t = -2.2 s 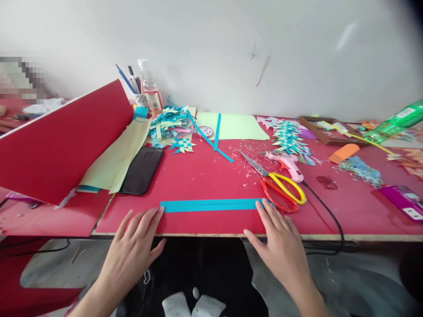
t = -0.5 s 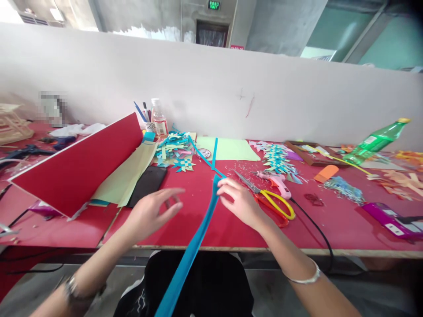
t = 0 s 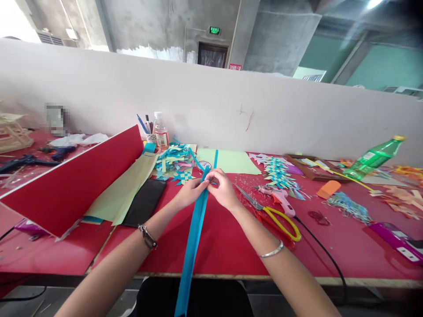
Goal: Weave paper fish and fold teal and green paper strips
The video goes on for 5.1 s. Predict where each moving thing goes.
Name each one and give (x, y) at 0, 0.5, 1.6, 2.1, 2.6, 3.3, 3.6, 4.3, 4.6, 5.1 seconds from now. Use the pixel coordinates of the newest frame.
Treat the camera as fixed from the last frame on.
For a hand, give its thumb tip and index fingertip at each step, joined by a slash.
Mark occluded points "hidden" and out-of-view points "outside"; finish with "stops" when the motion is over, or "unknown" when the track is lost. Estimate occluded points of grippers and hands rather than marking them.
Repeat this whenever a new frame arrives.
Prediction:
wide teal paper strip: (196, 225) (208, 225) (201, 219) (197, 199) (195, 193) (203, 226) (208, 227) (197, 238) stops
left hand: (209, 184)/(204, 191) (201, 181)/(194, 194) (192, 179)/(191, 188) (174, 175)/(177, 177) (164, 173)/(168, 172) (204, 187)/(199, 194) (204, 184)/(202, 194) (201, 186)/(201, 186) (203, 188)/(202, 190) (205, 186)/(203, 192)
right hand: (207, 183)/(207, 181) (201, 190)/(203, 191) (196, 203)/(198, 200) (201, 201)/(200, 206) unknown

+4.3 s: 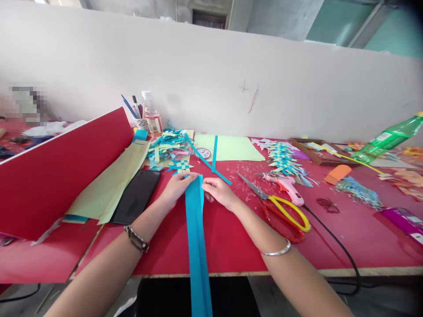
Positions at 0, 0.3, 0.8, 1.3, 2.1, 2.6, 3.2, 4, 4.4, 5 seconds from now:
wide teal paper strip: (196, 233) (196, 237) (196, 237) (196, 238) (208, 235) (211, 230) (206, 225) (208, 223) (210, 214) (206, 211)
left hand: (198, 176)/(199, 176) (201, 179)/(200, 181) (203, 175)/(202, 183) (202, 177)/(199, 184) (205, 178)/(200, 186) (202, 175)/(200, 182) (204, 176)/(201, 182) (205, 177)/(203, 183) (206, 177)/(204, 183) (203, 175)/(200, 181)
right hand: (201, 186)/(206, 193) (201, 180)/(205, 190) (203, 177)/(205, 188) (201, 178)/(204, 189) (202, 177)/(209, 188) stops

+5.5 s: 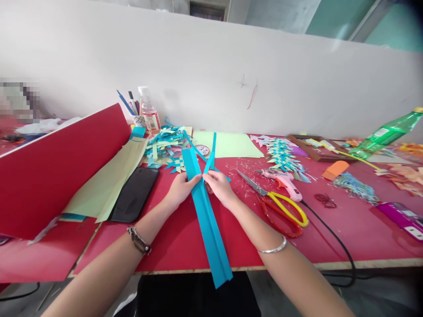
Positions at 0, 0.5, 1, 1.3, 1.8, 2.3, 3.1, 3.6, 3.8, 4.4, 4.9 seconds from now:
wide teal paper strip: (204, 206) (206, 200) (202, 197) (204, 191) (200, 186) (197, 187) (196, 181) (191, 175) (194, 175) (187, 166) (190, 164)

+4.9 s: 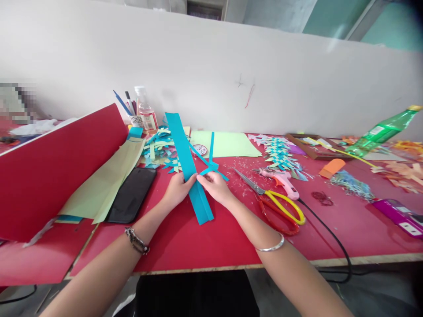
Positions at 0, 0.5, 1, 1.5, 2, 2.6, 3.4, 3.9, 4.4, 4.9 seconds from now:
wide teal paper strip: (187, 164) (188, 164) (187, 164) (184, 155) (184, 154) (182, 162) (179, 157) stops
narrow teal paper strip: (208, 170) (205, 164) (206, 162) (205, 161) (202, 162) (208, 159) (207, 160) (208, 160) (212, 158) (211, 157)

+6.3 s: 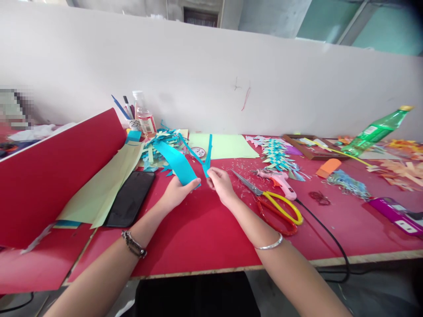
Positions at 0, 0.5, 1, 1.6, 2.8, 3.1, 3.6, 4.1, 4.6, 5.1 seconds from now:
wide teal paper strip: (174, 157) (190, 172) (198, 180) (203, 174) (227, 145) stops
narrow teal paper strip: (208, 162) (208, 159) (200, 173) stops
light green paper strip: (116, 183) (116, 183) (116, 183) (116, 183) (116, 183) (116, 183) (113, 179) (115, 189) (191, 188) (216, 205)
left hand: (200, 180)/(194, 186) (210, 206)/(203, 205) (210, 208)/(208, 212) (204, 190)/(204, 197) (201, 194)/(200, 181) (201, 191)/(201, 178) (119, 188)/(110, 183) (118, 188)/(111, 178) (192, 221)/(200, 218) (188, 234)/(193, 231)
right hand: (209, 170)/(212, 179) (201, 173)/(199, 179) (201, 172)/(200, 175) (207, 167)/(208, 174) (229, 134)/(231, 134) (214, 145)/(210, 144) (225, 193)/(219, 194) (222, 198)/(216, 199) (206, 225)/(187, 207) (211, 229)/(206, 233)

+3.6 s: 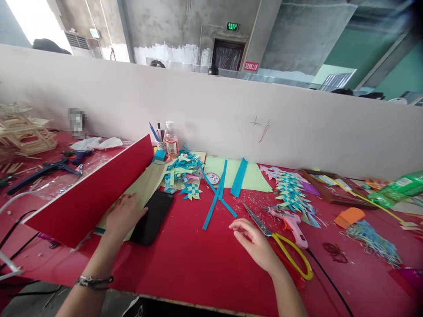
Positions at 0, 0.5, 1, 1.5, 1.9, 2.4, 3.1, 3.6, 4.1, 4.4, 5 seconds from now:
light green paper strip: (143, 195) (143, 204) (206, 218) (226, 238) (224, 256) (228, 259) (226, 257) stops
left hand: (147, 206)/(140, 199) (145, 205)/(141, 193) (203, 251)/(210, 248) (199, 263)/(203, 261) (190, 259)/(194, 255) (192, 258)/(192, 258) (191, 253)/(185, 257) (189, 251)/(184, 255) (182, 249)/(178, 253) (179, 249)/(179, 248) (206, 307)/(205, 262)
right hand: (237, 232)/(231, 230) (233, 236)/(227, 235) (216, 259)/(202, 241) (220, 263)/(214, 265) (229, 263)/(225, 257) (204, 258)/(201, 261) (205, 254)/(207, 257) stops

